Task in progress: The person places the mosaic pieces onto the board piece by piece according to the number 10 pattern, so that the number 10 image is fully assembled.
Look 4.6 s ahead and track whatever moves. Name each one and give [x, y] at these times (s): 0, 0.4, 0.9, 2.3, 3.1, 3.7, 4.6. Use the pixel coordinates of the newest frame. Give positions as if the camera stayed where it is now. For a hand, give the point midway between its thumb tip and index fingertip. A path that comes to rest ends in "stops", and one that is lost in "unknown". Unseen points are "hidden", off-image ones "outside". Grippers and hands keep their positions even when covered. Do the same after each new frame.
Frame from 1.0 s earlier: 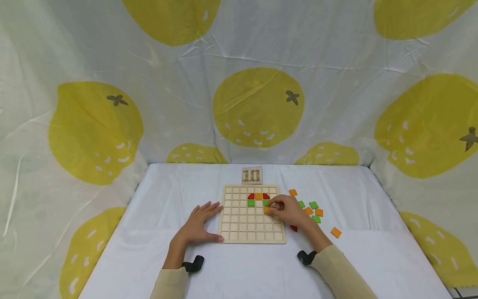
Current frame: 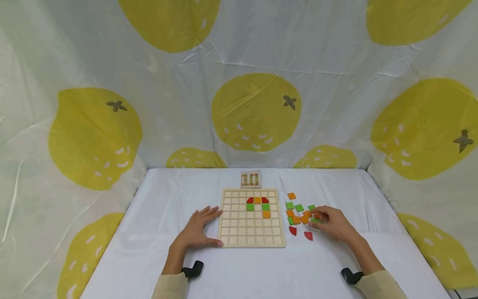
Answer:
orange square tile: hidden hidden [336, 234] [296, 212] [262, 211] [252, 213] [250, 214]
right hand: [306, 220] [317, 226] [325, 232] [290, 216] [256, 213] [245, 215] [247, 215]

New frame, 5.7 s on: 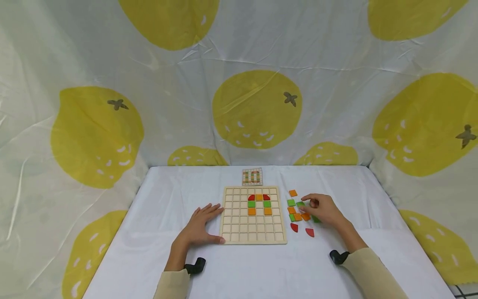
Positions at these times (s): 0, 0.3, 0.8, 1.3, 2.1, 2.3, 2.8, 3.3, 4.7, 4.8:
green square tile: [314, 205] [314, 205] [314, 205] [313, 204] [305, 202] [301, 203] [289, 209] [281, 215] [269, 219] [269, 219]
right hand: [297, 206] [305, 206] [312, 207] [311, 206] [303, 205] [299, 207] [286, 212] [279, 218] [265, 221] [265, 221]

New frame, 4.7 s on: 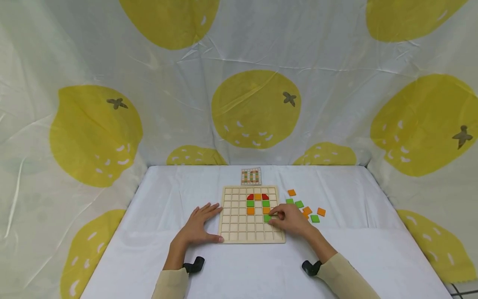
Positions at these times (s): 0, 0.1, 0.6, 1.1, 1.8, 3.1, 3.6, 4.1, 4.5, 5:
green square tile: [315, 218] [315, 218] hidden hidden [315, 218] [308, 212] [288, 211] [266, 215] [254, 217] [251, 218]
right hand: [264, 220] [263, 220] [278, 211] [299, 215] [310, 219] [306, 216] [286, 215] [263, 218] [251, 219] [247, 220]

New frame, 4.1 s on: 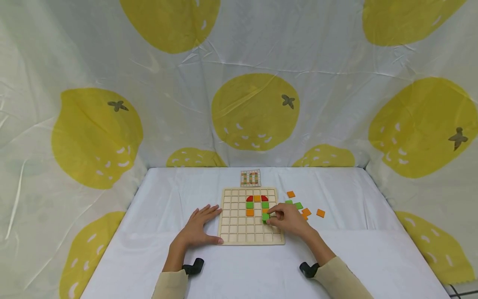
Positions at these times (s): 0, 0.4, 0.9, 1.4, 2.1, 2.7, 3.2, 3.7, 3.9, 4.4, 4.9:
green square tile: [266, 217] [254, 219] [250, 220] stops
red quarter-circle tile: [308, 232] [308, 232] [308, 232] [308, 232] [308, 232] [308, 232] [308, 232] [310, 232] [310, 230] [309, 229] [297, 222]
right hand: [262, 219] [251, 221] [247, 222] [247, 222] [271, 217] [297, 229] [302, 233] [306, 235] [304, 233] [303, 232] [291, 226]

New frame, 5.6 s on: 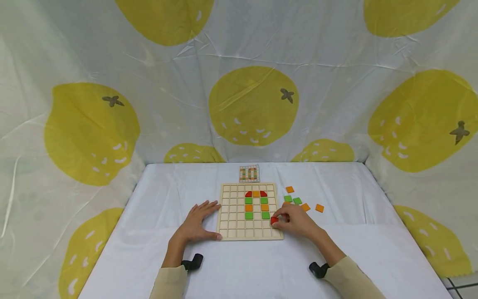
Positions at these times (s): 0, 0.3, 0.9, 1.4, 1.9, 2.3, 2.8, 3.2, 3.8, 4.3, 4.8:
orange square tile: [289, 210] [289, 210] [289, 210] [289, 210] [289, 210] [291, 211] [291, 209] [285, 210] [269, 216] [258, 223] [257, 223]
right hand: [268, 223] [262, 226] [260, 226] [270, 218] [284, 212] [289, 213] [288, 213] [281, 214] [265, 219] [255, 226] [252, 226]

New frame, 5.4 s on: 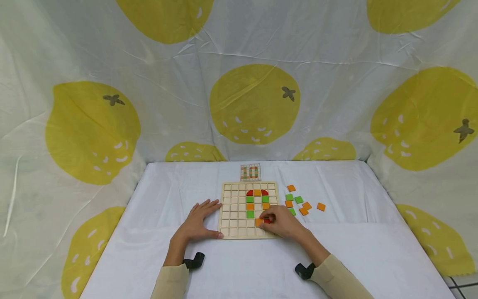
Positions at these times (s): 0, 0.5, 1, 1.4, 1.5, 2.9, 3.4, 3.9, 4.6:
red quarter-circle tile: [292, 222] [292, 222] [292, 222] [292, 221] [292, 221] [258, 219] [251, 223] stops
right hand: [255, 224] [267, 216] [284, 220] [288, 226] [288, 226] [253, 223] [246, 226] [246, 225] [269, 214]

